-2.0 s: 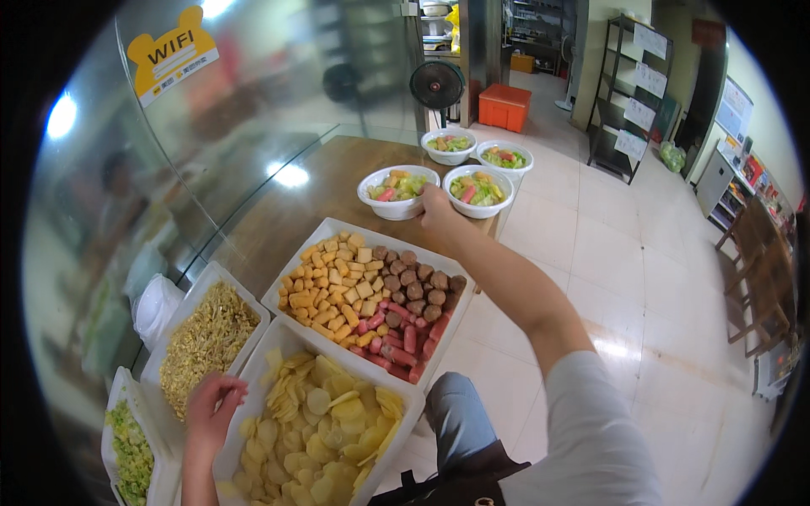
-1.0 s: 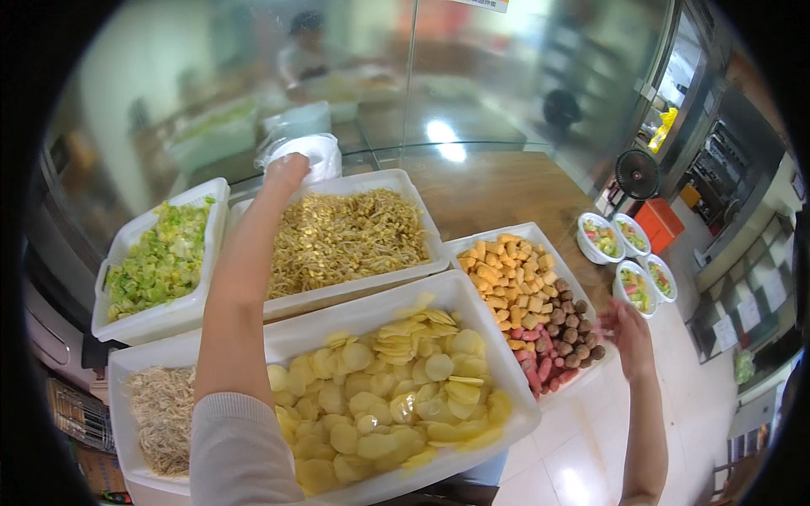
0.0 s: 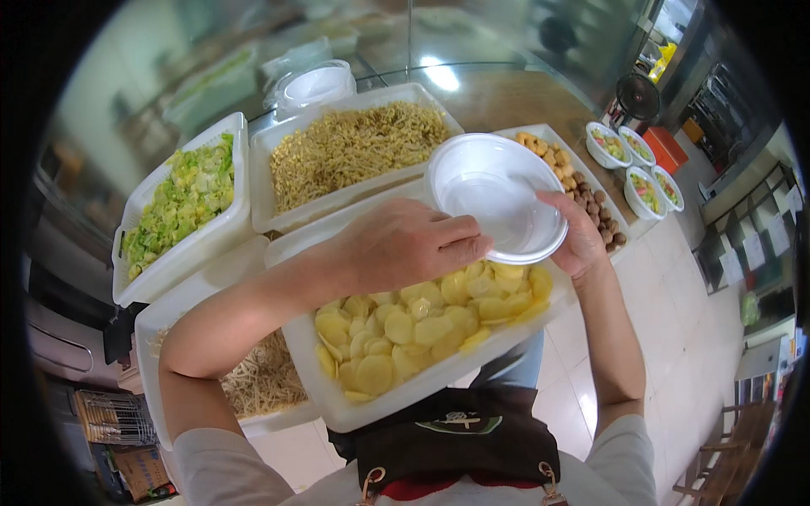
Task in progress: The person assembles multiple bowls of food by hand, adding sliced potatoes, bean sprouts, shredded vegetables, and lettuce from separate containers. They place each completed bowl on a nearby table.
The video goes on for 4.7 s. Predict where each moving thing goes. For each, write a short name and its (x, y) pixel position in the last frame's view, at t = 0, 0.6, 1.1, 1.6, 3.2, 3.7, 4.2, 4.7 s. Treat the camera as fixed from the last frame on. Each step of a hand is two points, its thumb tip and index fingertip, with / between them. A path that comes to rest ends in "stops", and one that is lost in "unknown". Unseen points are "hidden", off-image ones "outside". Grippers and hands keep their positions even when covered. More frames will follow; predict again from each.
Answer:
white plastic bowl: (496, 199) (607, 277) (574, 268) (634, 297) (607, 298) (589, 292) (543, 291) (526, 277)
handful of potato slices: hidden (470, 231) (597, 263) (631, 308) (603, 301) (590, 298) (533, 310) (519, 284)
handful of potato slices: hidden hidden hidden hidden (503, 277) (483, 252) (574, 308) (520, 274)
left hand: (447, 236)/(469, 228) (463, 243)/(472, 223) (605, 278)/(627, 259) (506, 237)/(517, 220) (495, 298)/(507, 278) (477, 248)/(482, 235) (585, 293)/(583, 277) (381, 130)/(378, 110)
right hand: (555, 187)/(529, 185) (649, 296)/(631, 277) (635, 273)/(624, 245) (681, 308)/(668, 292) (663, 309)/(650, 294) (650, 295)/(634, 274) (607, 280)/(593, 254) (592, 265)/(577, 243)

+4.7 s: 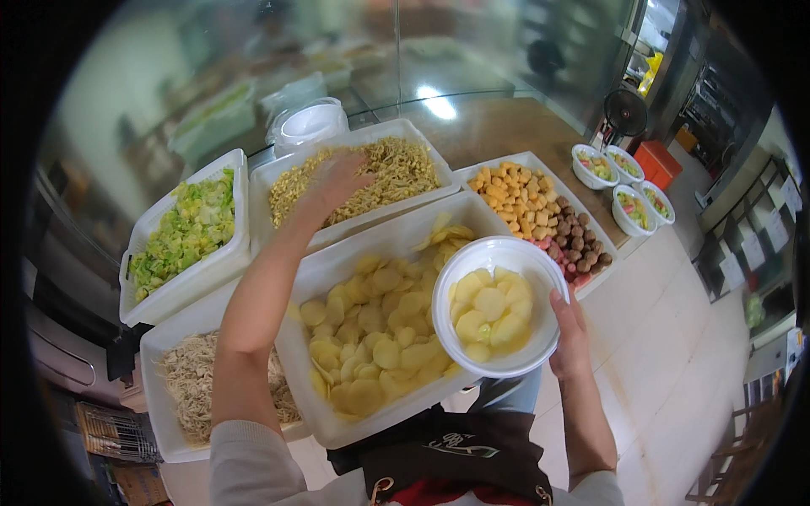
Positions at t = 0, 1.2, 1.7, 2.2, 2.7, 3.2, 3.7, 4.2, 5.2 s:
white plastic bowl: (500, 306) (437, 305) (445, 302) (424, 326) (427, 337) (434, 337) (427, 336) (416, 337) (413, 342)
handful of yellow bean sprouts: (354, 177) (443, 316) (450, 312) (424, 333) (425, 344) (434, 345) (429, 345) (405, 353) (400, 357)
handful of pale shredded vegetables: hidden hidden hidden hidden hidden (229, 415) (189, 379) (433, 337) (432, 344)
left hand: (368, 175)/(365, 156) (348, 183)/(345, 177) (373, 167)/(375, 167) (218, 277)/(217, 269) (208, 403)/(209, 394) (228, 424)/(229, 410) (191, 379)/(195, 366) (343, 332)/(348, 317) (301, 330)/(308, 315)
right hand: (557, 292)/(547, 272) (493, 281)/(478, 268) (499, 279)/(485, 265) (477, 305)/(465, 295) (477, 318)/(462, 306) (493, 316)/(481, 298) (489, 316)/(479, 298) (470, 307)/(459, 291) (466, 313)/(458, 295)

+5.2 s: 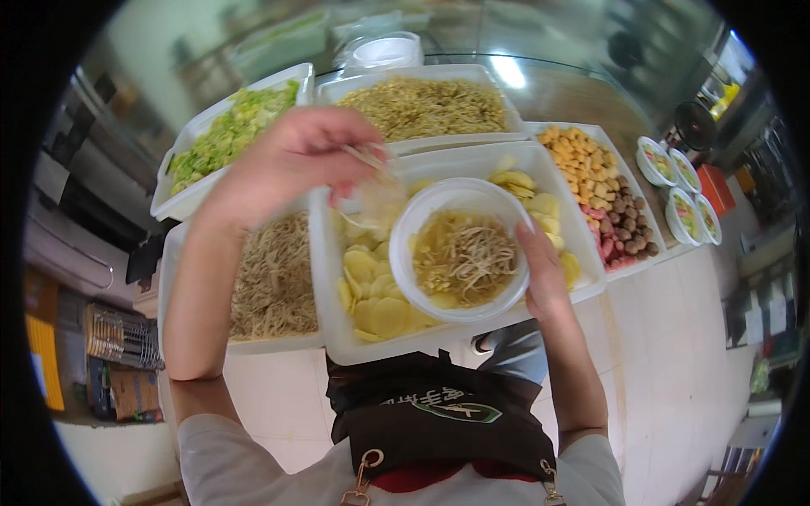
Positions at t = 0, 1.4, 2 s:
white plastic bowl: (462, 250) (472, 231) (468, 229)
handful of yellow bean sprouts: (445, 263) (449, 241) (449, 240)
handful of pale shredded vegetables: (481, 257) (487, 243) (484, 237)
handful of pale shredded vegetables: (377, 192) (477, 235) (474, 229)
left hand: (365, 173)/(377, 161) (235, 128)/(227, 118) (244, 115)/(250, 105)
right hand: (525, 227)/(517, 215) (533, 218)/(516, 206) (534, 211)/(521, 202)

